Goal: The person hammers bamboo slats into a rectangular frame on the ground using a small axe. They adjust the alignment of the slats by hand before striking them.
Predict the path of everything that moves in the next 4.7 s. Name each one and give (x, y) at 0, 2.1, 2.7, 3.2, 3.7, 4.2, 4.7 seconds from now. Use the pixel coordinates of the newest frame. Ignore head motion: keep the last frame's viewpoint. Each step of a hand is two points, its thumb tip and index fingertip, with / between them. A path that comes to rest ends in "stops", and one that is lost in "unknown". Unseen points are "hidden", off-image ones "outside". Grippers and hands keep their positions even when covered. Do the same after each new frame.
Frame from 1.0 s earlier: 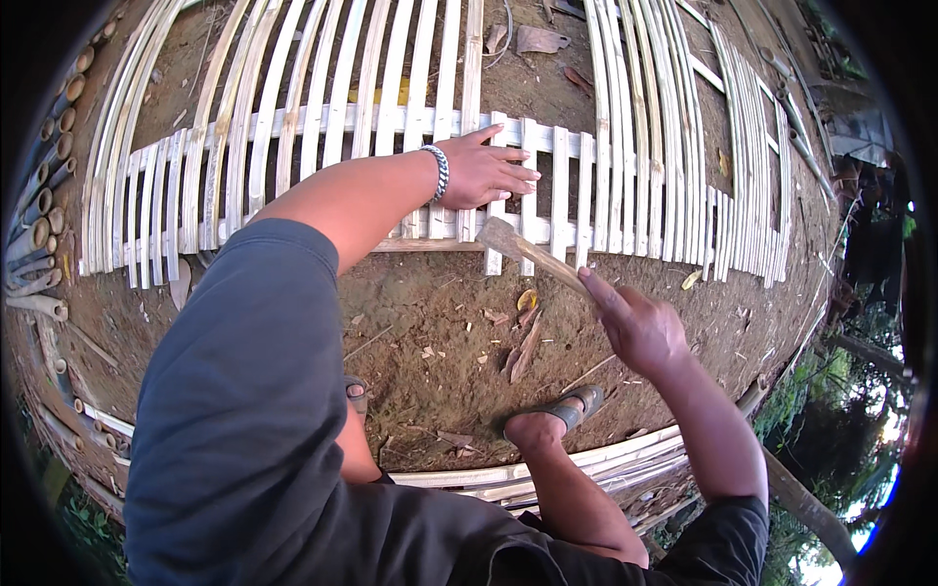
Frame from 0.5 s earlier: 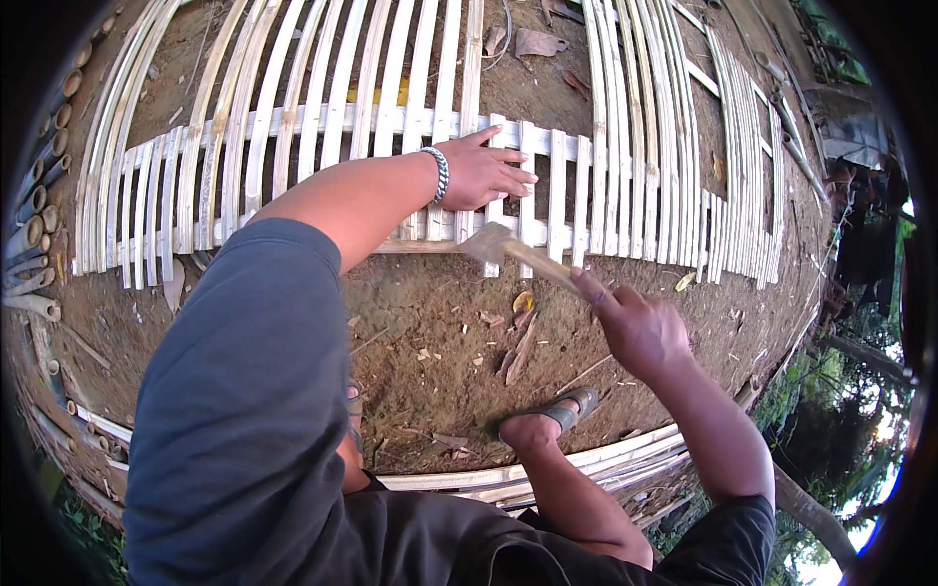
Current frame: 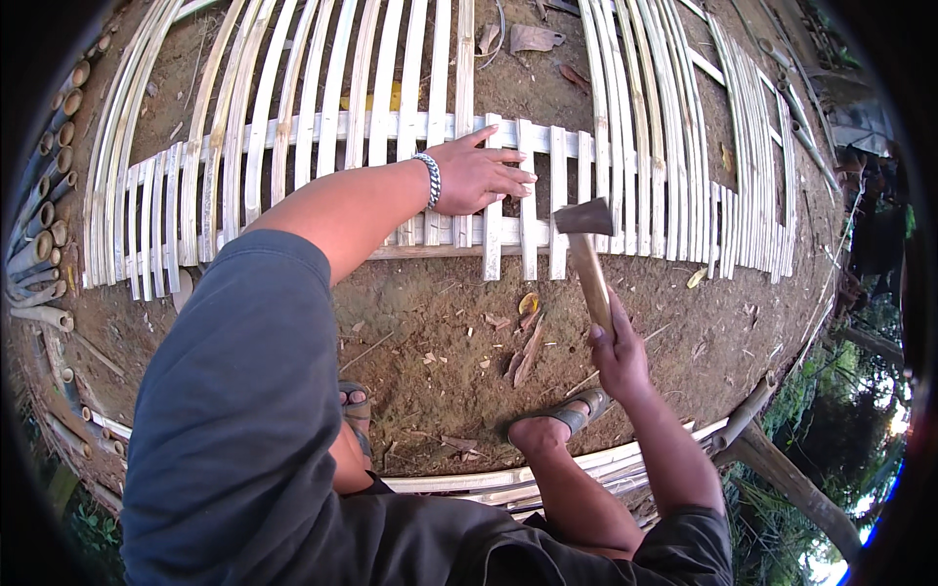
small axe with wooden handle: (588, 256) (520, 279) (532, 303) (503, 292) (552, 281) (560, 336) (545, 353)
left hand: (499, 195)/(523, 193) (484, 189)/(507, 189) (489, 194)/(517, 173) (489, 193)/(520, 175) (490, 191)/(520, 168) (322, 268)/(328, 199) (350, 264)/(360, 193)
right hand: (594, 328)/(608, 289) (517, 348)/(533, 313) (504, 357)/(528, 323) (502, 356)/(519, 329) (518, 342)/(534, 325) (516, 363)/(553, 360) (510, 245)/(528, 188)

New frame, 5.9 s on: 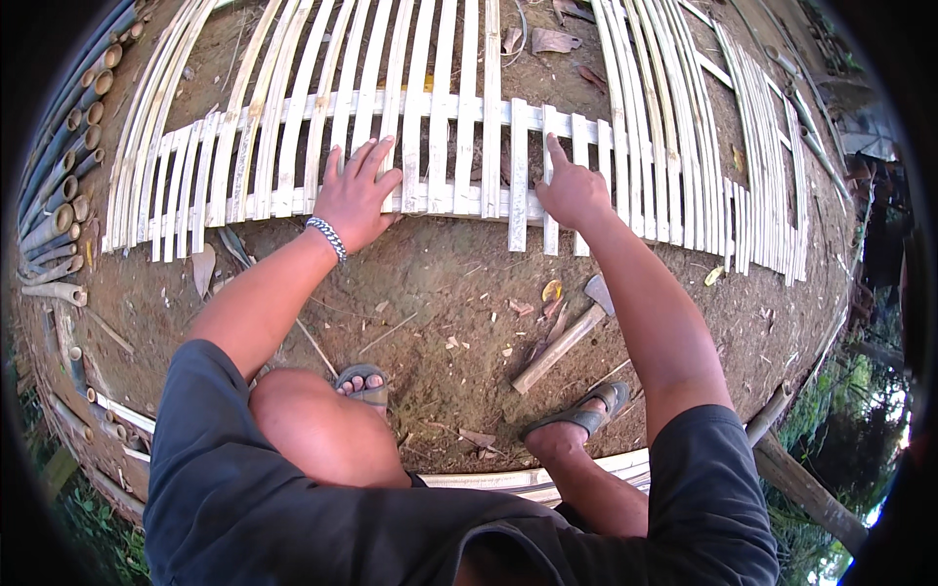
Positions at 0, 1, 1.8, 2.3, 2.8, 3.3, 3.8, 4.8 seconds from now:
small axe with wooden handle: (570, 335) (579, 325) (540, 317) (560, 274) (552, 260) (539, 265) (536, 263) (508, 298)
left hand: (391, 215)/(392, 179) (392, 219)/(388, 169) (507, 160)/(515, 119) unknown
right hand: (544, 189)/(557, 141) (527, 342)/(575, 314) (520, 373)/(529, 359) (524, 322)/(544, 300) (536, 317)/(556, 288) (542, 309)/(560, 282) (535, 312)/(548, 294) (527, 241)/(515, 256)

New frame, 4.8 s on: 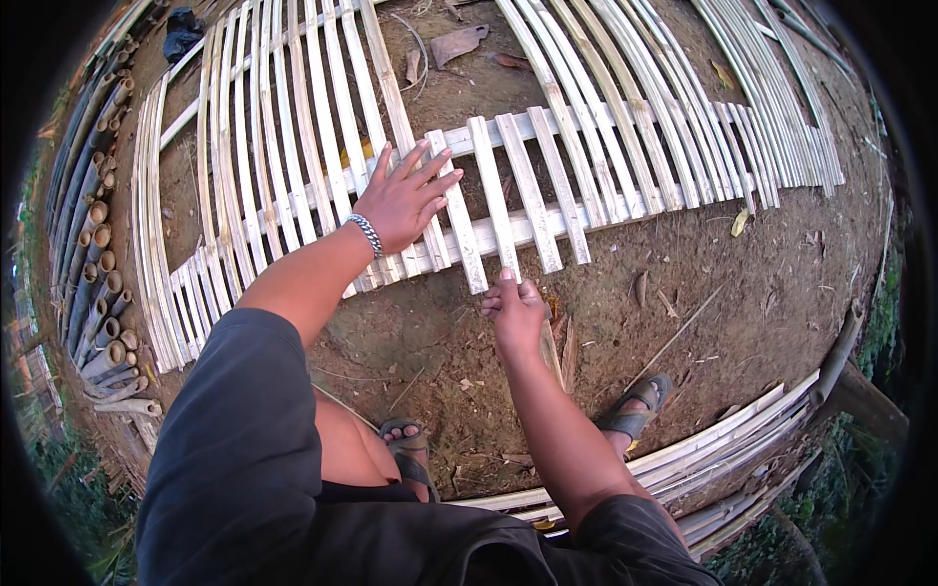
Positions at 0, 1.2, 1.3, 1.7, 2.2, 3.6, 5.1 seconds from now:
small axe with wooden handle: (550, 346) (550, 346) (550, 346) (550, 346) (550, 346) (550, 346) (507, 133)
left hand: (438, 199)/(457, 172) (474, 235)/(493, 196) (475, 238)/(493, 197) (473, 239)/(489, 196) (471, 241)/(490, 198) (467, 241)/(487, 197) (479, 238)/(500, 196)
right hand: (506, 268)/(500, 285) (508, 263)/(507, 282) (510, 264)/(509, 282) (510, 265)/(511, 285) (509, 268)/(509, 288) (500, 292)/(513, 293) (543, 192)/(549, 166)

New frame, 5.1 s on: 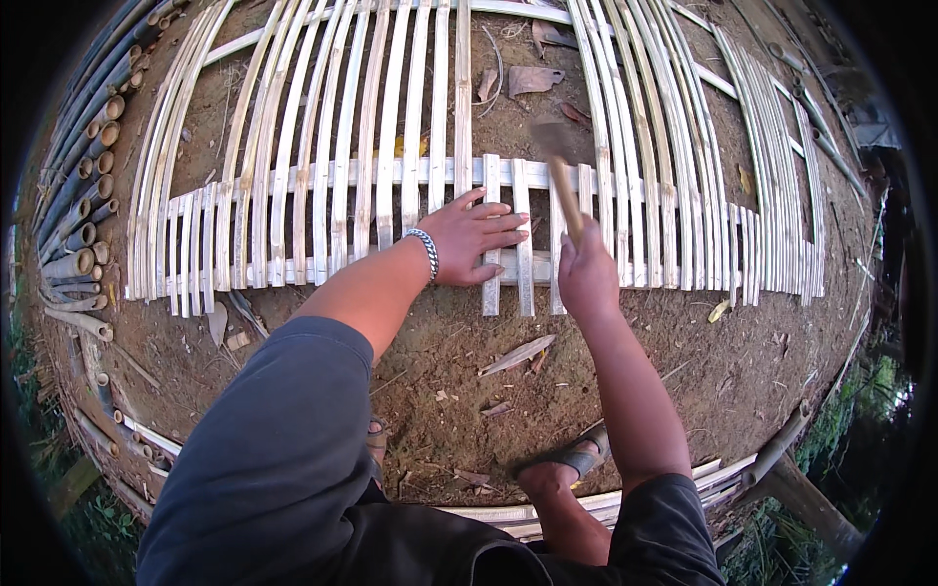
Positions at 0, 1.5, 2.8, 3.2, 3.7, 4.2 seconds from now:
small axe with wooden handle: (561, 183) (606, 187) (590, 389) stops
bamboo slat fence panel: (462, 151) (462, 151) (458, 143) (464, 143) (486, 132) (504, 91)
brown wooden support pole: hidden hidden (535, 273) (535, 269) (526, 261) (513, 204)
left hand: (496, 265)/(525, 232) (496, 255)/(499, 213) (474, 264)/(478, 268) (455, 257)/(459, 253) (441, 249)/(441, 246) (426, 222)/(403, 212)
right hand: (568, 242)/(579, 221) (580, 253)/(602, 234) (638, 281)/(632, 281) (607, 272)/(622, 266) (603, 264)/(616, 260) (619, 198)/(628, 196)

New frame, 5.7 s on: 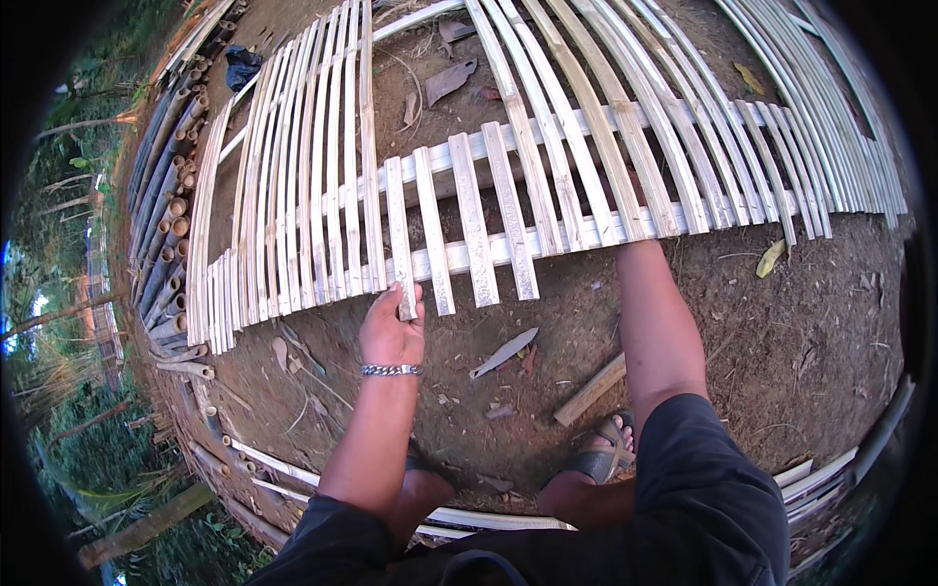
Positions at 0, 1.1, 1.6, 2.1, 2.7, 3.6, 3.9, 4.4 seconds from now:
small axe with wooden handle: (598, 387) (598, 387) (598, 387) (598, 387) (625, 362) (417, 154) (418, 143) (436, 166)
bamboo slat fence panel: (396, 154) (398, 161) (400, 160) (398, 164) (385, 170) stops
brown wooden support pole: (476, 179) (483, 181) (486, 180) (458, 187) stops
left hand: (394, 286)/(397, 282) (408, 285)/(415, 283) (414, 280)/(422, 283) (421, 275)/(427, 283) (461, 231)/(442, 197) (482, 234)/(453, 186) stops
right hand: (609, 158)/(640, 149) (616, 167)/(649, 156) (620, 171)/(653, 159) (607, 272)/(630, 233) (596, 391)/(617, 360) (496, 228)/(479, 171) (495, 215)/(469, 160) (509, 221)/(488, 163)

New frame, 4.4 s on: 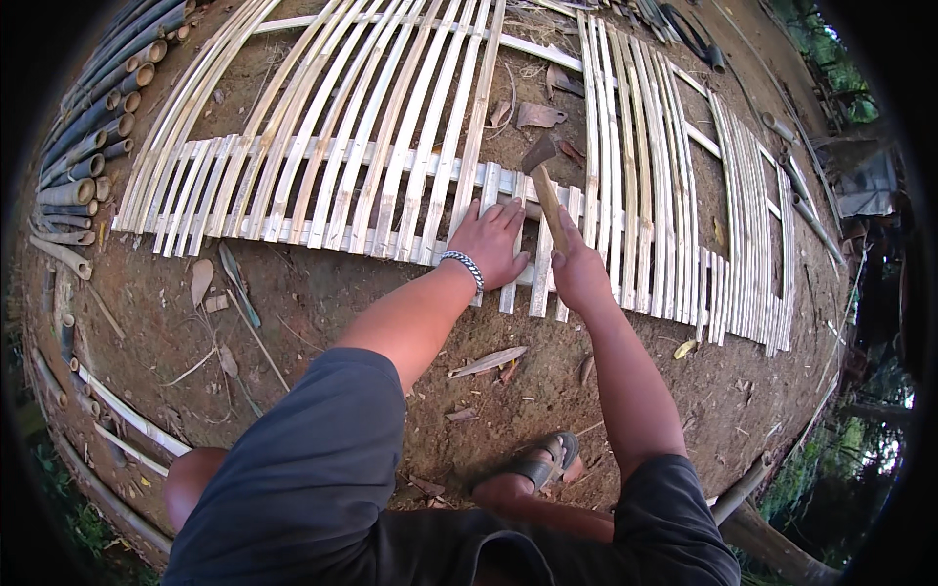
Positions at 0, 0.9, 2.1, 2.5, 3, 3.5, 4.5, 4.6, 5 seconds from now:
small axe with wooden handle: (547, 190) (554, 161) (548, 202) (551, 214) (555, 207) (538, 189) (563, 185) (558, 152) (556, 196)
right hand: (558, 258)/(565, 209) (575, 251)/(581, 202) (551, 270)/(571, 230) (552, 273)/(568, 231) (559, 271)/(571, 223) (578, 254)/(565, 208) (595, 250)/(585, 204) (592, 239)/(587, 188) (580, 261)/(582, 217)

